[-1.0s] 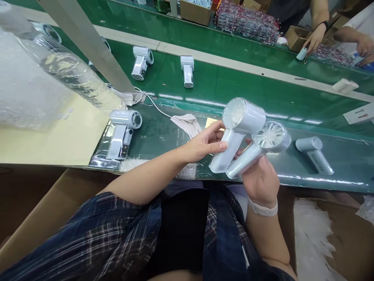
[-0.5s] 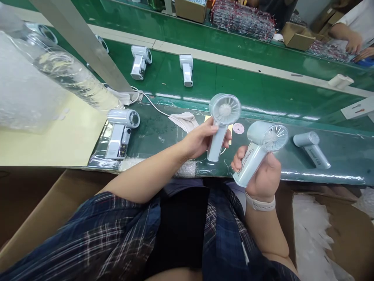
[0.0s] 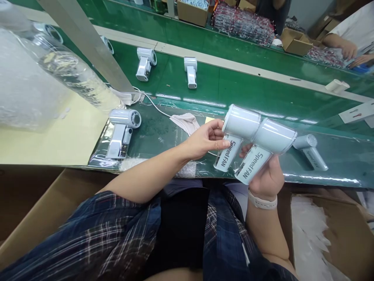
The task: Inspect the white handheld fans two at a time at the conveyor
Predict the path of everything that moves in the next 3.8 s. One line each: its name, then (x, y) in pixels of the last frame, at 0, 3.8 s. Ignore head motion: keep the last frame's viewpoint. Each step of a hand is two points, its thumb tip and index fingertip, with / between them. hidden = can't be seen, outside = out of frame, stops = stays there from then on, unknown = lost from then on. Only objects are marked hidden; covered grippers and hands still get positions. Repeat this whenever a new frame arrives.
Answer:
white handheld fan: (236, 134) (180, 98)
white handheld fan: (267, 147) (241, 145)
clear plastic water bottle: (73, 70) (203, 138)
left hand: (232, 144)/(225, 133) (177, 87)/(185, 89)
right hand: (275, 150)/(263, 140) (205, 102)/(192, 116)

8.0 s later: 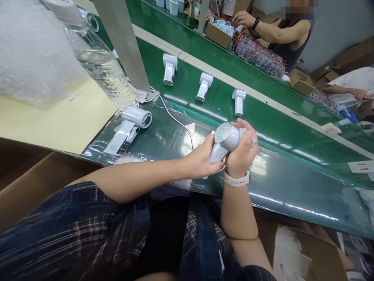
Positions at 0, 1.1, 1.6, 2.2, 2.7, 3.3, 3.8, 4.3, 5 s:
white handheld fan: (224, 141) (229, 148) (225, 159) (223, 164) (222, 166) (211, 127) (214, 132) (221, 138) (236, 155)
small white wiping cloth: (251, 140) (246, 158) (260, 156) (255, 159) (255, 160) (186, 123) (186, 123) (186, 123) (181, 116)
right hand: (250, 132)/(237, 122) (215, 155)/(240, 130) (252, 146)/(245, 128) (242, 160)/(241, 127) (242, 153)/(230, 148) (241, 91)/(220, 96) (225, 143)/(226, 131) (218, 149)/(222, 136) (231, 170)/(248, 142)

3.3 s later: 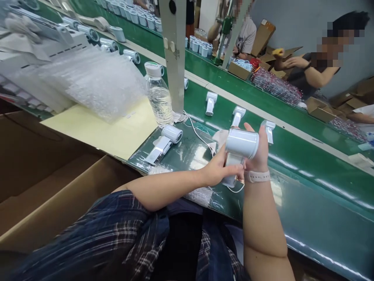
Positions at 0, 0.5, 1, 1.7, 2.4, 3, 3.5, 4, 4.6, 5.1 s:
white handheld fan: (240, 151) (239, 155) (245, 161) (260, 179) (260, 173) (357, 223) stops
white handheld fan: (238, 116) (238, 116) (238, 116) (238, 116) (238, 116) (238, 116) (241, 113) (239, 145) (226, 136) (230, 140)
white handheld fan: (269, 131) (269, 131) (269, 131) (269, 131) (269, 131) (269, 131) (252, 115) (248, 145) (237, 137) hidden
small white wiping cloth: (220, 139) (220, 139) (220, 139) (205, 136) (202, 137) stops
white charging cable: (234, 190) (234, 190) (234, 190) (234, 190) (234, 190) (234, 190) (234, 190) (229, 187) (213, 189) (212, 188)
left hand: (245, 169)/(242, 157) (236, 150)/(244, 151) (239, 158)/(243, 161) (216, 141)/(211, 136) (234, 164)/(236, 155) (228, 163)/(229, 152) (236, 165)/(239, 152) (229, 134)/(239, 144) (218, 125)/(230, 144) (215, 121)/(229, 144)
right hand: (264, 122)/(243, 122) (248, 165)/(247, 154) (240, 170)/(242, 158) (255, 194)/(269, 167) (259, 190)/(275, 172) (285, 155)/(290, 153) (241, 128)/(245, 131) (242, 170)/(239, 171) (220, 177)/(220, 177) (227, 174)/(220, 179)

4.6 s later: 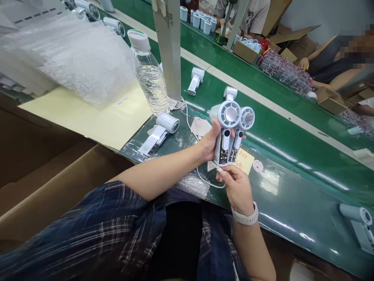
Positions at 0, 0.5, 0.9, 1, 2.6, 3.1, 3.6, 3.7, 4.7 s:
white handheld fan: hidden hidden hidden (255, 157) hidden (284, 149) (274, 146) (272, 144) (275, 152)
white handheld fan: (243, 130) hidden hidden hidden (272, 163) (265, 163) (267, 160) (266, 160) (269, 164)
white charging cable: (210, 183) (209, 182) (207, 193) (207, 191) (225, 177) stops
left hand: (218, 114)/(231, 136) (215, 109)/(230, 135) (218, 121)/(230, 143) (216, 123)/(229, 144) unknown
right hand: (219, 170)/(219, 171) (226, 169)/(219, 173) (228, 168)/(218, 178) (227, 168)/(217, 178) (251, 168)/(251, 160) (255, 164)/(247, 163) (251, 167)/(248, 161) (248, 170)/(247, 163) (250, 169)/(250, 161)

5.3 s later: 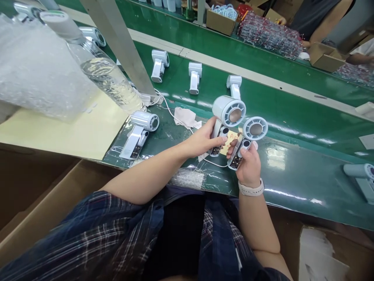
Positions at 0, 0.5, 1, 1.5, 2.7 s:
white handheld fan: (226, 122) (222, 119) (225, 125) hidden (234, 133)
white handheld fan: (249, 139) (250, 139) (273, 149) (259, 140) hidden
right hand: (240, 147)/(240, 140) (240, 144)/(243, 139) (253, 141)/(251, 140) (261, 146)/(245, 139) (265, 145)/(261, 135)

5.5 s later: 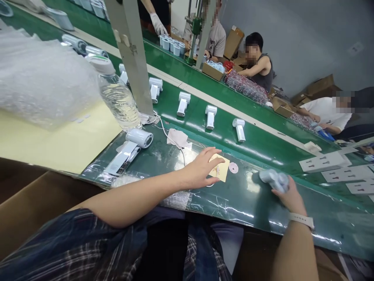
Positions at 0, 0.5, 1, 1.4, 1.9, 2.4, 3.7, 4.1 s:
white handheld fan: (270, 178) (304, 195) hidden hidden hidden hidden hidden hidden
white handheld fan: (280, 184) (298, 198) stops
white handheld fan: (240, 129) (237, 125) (201, 111) (201, 143) (198, 139) (192, 136) (194, 138) (214, 147)
white handheld fan: (210, 116) (210, 116) (203, 118) (201, 142) (195, 139) (190, 137) (191, 139) (223, 166)
white charging cable: (183, 158) (183, 158) (183, 158) (183, 158) (186, 195) (182, 189) (191, 193) (200, 182)
left hand: (217, 180)/(223, 164) (211, 171)/(217, 157) (217, 146)/(215, 140) (200, 127)/(209, 142) (185, 127)/(202, 142) (182, 123)/(199, 143) (180, 125)/(203, 139) (216, 181)/(216, 167)
right hand: (270, 172)/(280, 166) (236, 133)/(237, 133) (207, 129)/(210, 131) (217, 155)/(217, 156) (194, 177)/(195, 175) (194, 173)/(193, 180) (211, 171)/(206, 177) (218, 170)/(221, 159)

